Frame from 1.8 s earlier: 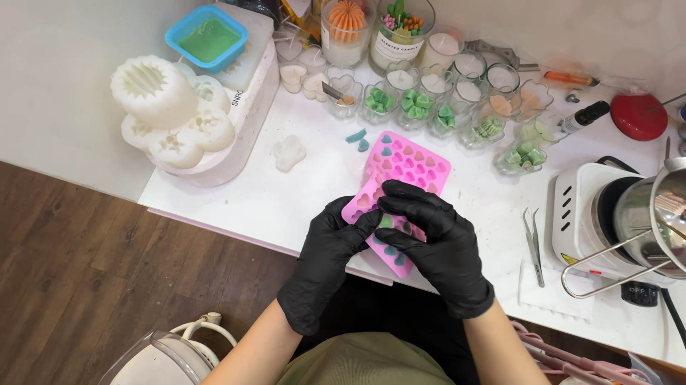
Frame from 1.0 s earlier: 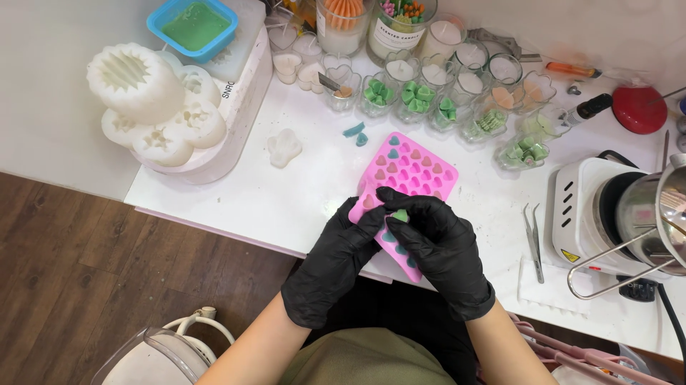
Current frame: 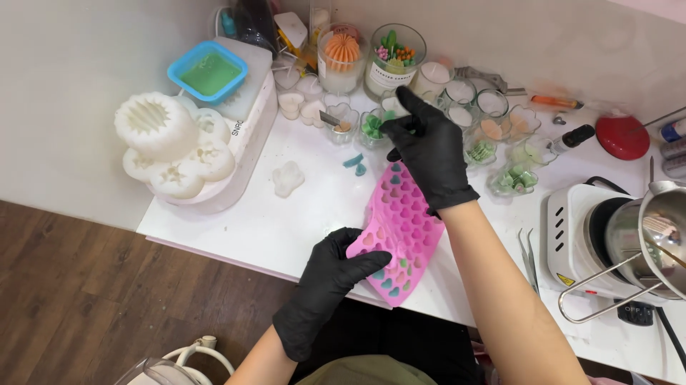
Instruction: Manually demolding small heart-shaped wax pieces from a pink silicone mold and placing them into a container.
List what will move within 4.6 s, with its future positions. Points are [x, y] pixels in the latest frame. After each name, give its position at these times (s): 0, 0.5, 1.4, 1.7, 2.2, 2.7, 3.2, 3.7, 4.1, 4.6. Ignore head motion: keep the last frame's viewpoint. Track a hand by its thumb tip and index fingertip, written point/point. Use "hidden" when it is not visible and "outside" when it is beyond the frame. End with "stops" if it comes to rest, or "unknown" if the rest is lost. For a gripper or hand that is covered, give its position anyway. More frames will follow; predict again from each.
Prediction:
pink silicone heart mold: [397, 233] [409, 218] [406, 219] [394, 223] [382, 224] [394, 209] [395, 210] [397, 209] [390, 208] [385, 203]
green wax heart: hidden hidden [427, 225] [402, 212] hidden hidden hidden hidden hidden hidden
pale green wax heart: hidden hidden hidden hidden [384, 268] [378, 264] [373, 261] [371, 260] [366, 257] [365, 258]
left hand: [384, 259]/[381, 239] [403, 264]/[379, 224] [397, 260]/[400, 221] [381, 255]/[375, 218] [358, 213]/[349, 205] [361, 206]/[365, 201] [358, 203]/[360, 195] [361, 202]/[355, 192] [360, 195]/[360, 190] [358, 190]/[358, 186]
right hand: [390, 129]/[397, 90] [424, 252]/[424, 221] [419, 237]/[410, 220] [397, 224]/[392, 209] [405, 171]/[394, 156] [389, 245]/[366, 228] [386, 244]/[363, 226] [379, 246]/[358, 224] [392, 235]/[373, 219] [390, 246]/[361, 226]

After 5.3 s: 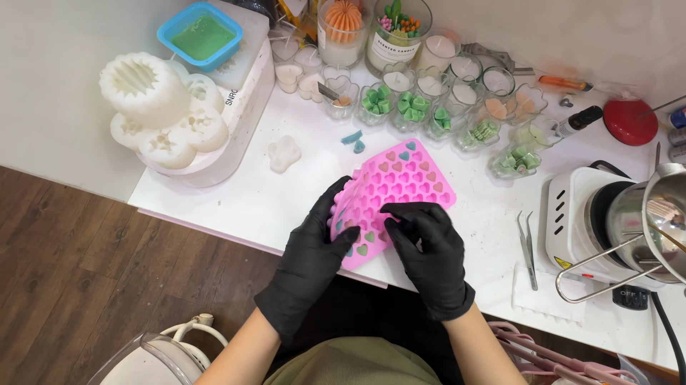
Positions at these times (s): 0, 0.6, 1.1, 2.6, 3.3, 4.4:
pink silicone heart mold: [386, 201] [392, 203] [404, 203] [414, 199] [412, 206] [422, 214]
pale green wax heart: hidden [396, 241] [432, 229] hidden hidden hidden
pale green wax heart: [362, 250] hidden hidden [395, 249] [408, 254] [440, 261]
left hand: [358, 232]/[341, 181] [382, 250]/[366, 205] [400, 252]/[387, 203] [387, 224]/[379, 212] [393, 261]/[389, 225] [426, 268]/[422, 235]
right hand: [390, 224]/[391, 207] [384, 249]/[393, 211] [448, 223]/[446, 205] [430, 246]/[416, 229] [401, 268]/[409, 230] [424, 271]/[426, 249]

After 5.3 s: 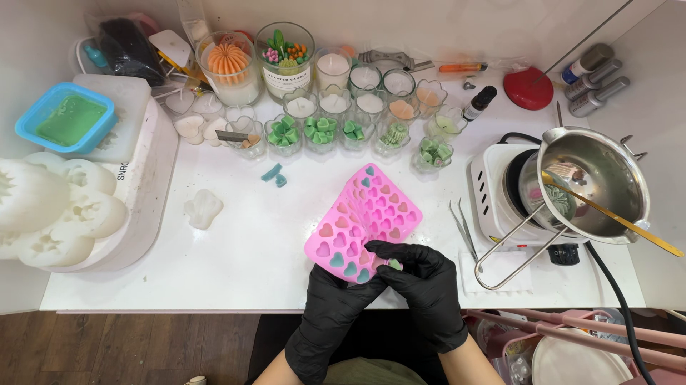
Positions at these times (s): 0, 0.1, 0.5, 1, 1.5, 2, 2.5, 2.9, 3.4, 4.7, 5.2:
pale green wax heart: [394, 264] [396, 266] [394, 264] [393, 264] [454, 154] hidden hidden hidden hidden hidden hidden
left hand: [385, 277]/[374, 249] [388, 281]/[373, 247] [386, 279]/[372, 250] [372, 277]/[360, 244] [372, 283]/[358, 247] [334, 256]/[331, 244] [333, 256]/[329, 241] [342, 268]/[336, 236] [347, 266]/[337, 227] [353, 275]/[357, 261] [351, 269]/[357, 253]
right hand: [382, 273]/[379, 250] [385, 274]/[380, 251] [385, 267]/[385, 248] [379, 275]/[379, 252] [439, 159]/[453, 129] [416, 242]/[403, 229] [389, 287]/[359, 277] [367, 273]/[364, 248] [353, 275]/[355, 231] [373, 276]/[369, 247] [362, 271]/[373, 236]

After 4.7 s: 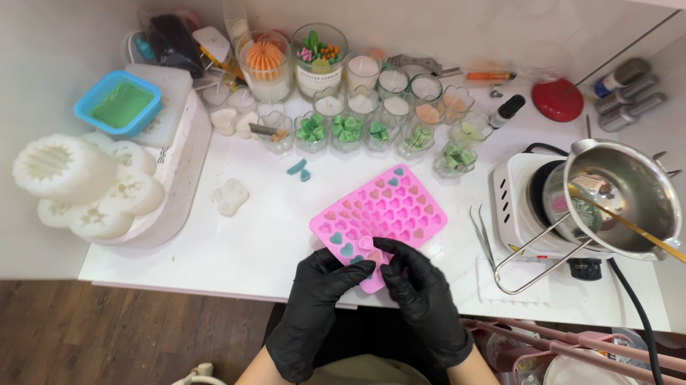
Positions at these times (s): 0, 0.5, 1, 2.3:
pink silicone heart mold: [377, 222] [375, 216] [376, 214] [352, 222]
left hand: [363, 268]/[368, 255] [362, 262]/[368, 248] [363, 255]/[368, 235] [288, 258]/[266, 231]
right hand: [383, 270]/[380, 243] [372, 265]/[384, 231] [367, 257]/[383, 239] [417, 214]/[401, 196]

